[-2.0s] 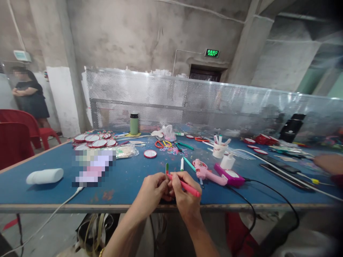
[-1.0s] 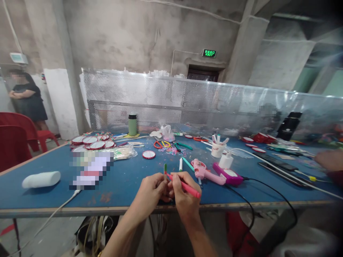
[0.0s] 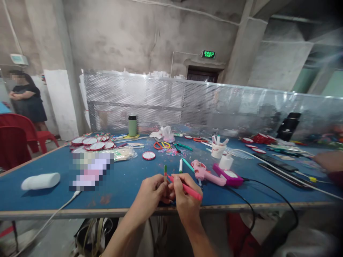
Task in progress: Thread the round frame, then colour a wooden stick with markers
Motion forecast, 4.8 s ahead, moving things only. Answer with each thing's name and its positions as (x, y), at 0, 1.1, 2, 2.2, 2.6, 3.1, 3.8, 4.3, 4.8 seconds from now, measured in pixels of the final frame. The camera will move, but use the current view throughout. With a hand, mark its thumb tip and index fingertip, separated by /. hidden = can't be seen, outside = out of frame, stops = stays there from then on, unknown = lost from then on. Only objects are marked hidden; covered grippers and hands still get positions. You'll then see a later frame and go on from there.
left hand: (172, 181)/(168, 190) (169, 182)/(169, 188) (176, 185)/(171, 194) (178, 187)/(172, 194) (180, 186)/(171, 194) (175, 180)/(169, 188) stops
right hand: (176, 176)/(172, 184) (177, 175)/(173, 182) (180, 177)/(175, 185) (180, 177)/(175, 185) (180, 177)/(174, 183) (177, 173)/(173, 175) (176, 175)/(171, 180) stops

